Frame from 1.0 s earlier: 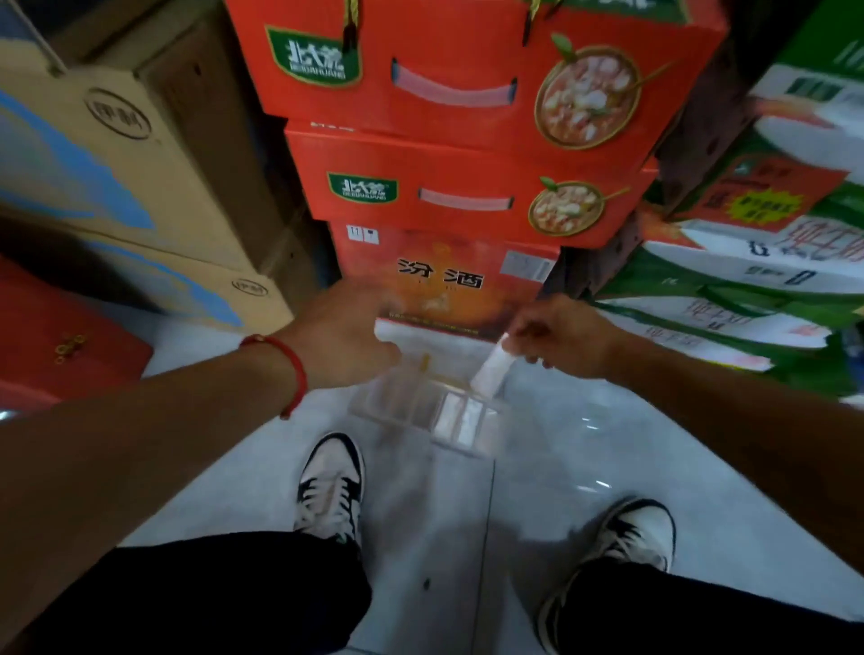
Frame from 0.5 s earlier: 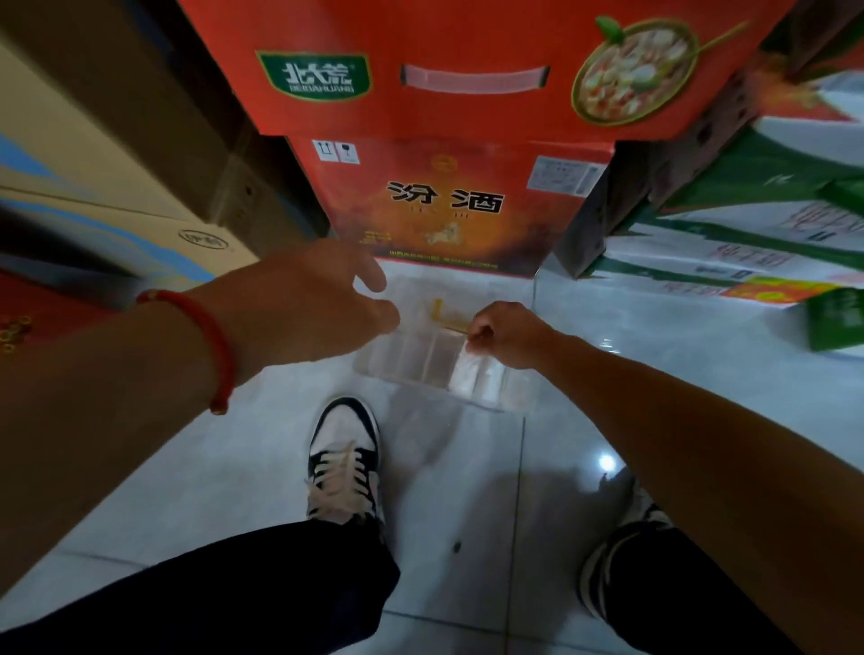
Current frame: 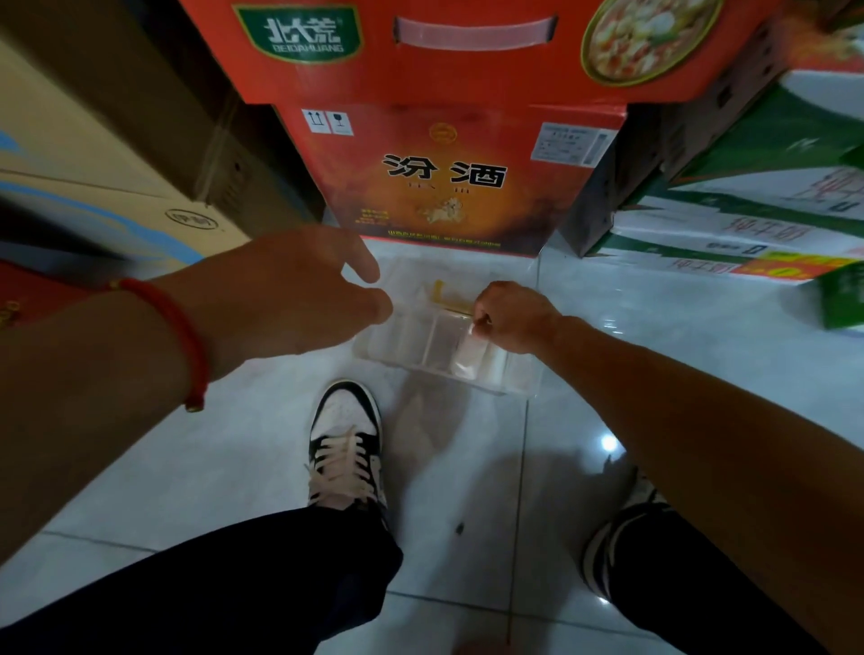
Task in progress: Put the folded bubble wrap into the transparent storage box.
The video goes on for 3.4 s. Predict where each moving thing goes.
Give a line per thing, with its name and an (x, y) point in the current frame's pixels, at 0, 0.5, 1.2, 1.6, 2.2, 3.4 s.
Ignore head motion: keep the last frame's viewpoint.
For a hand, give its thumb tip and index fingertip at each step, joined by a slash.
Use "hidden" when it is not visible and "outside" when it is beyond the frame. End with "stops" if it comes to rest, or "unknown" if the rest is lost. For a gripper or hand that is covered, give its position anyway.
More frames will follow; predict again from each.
folded white bubble wrap: (470, 351) (451, 334) (431, 284) (420, 264) (420, 269) (448, 339)
left hand: (396, 289)/(391, 267) (394, 311)/(406, 301) (420, 281)/(428, 293) (402, 259)/(404, 257) (405, 281)/(399, 264) (402, 326)/(391, 334)
right hand: (472, 324)/(479, 317) (463, 307)/(470, 311) (457, 257)/(453, 259) (450, 242)/(446, 241) (442, 258)/(441, 259) (472, 330)/(477, 321)

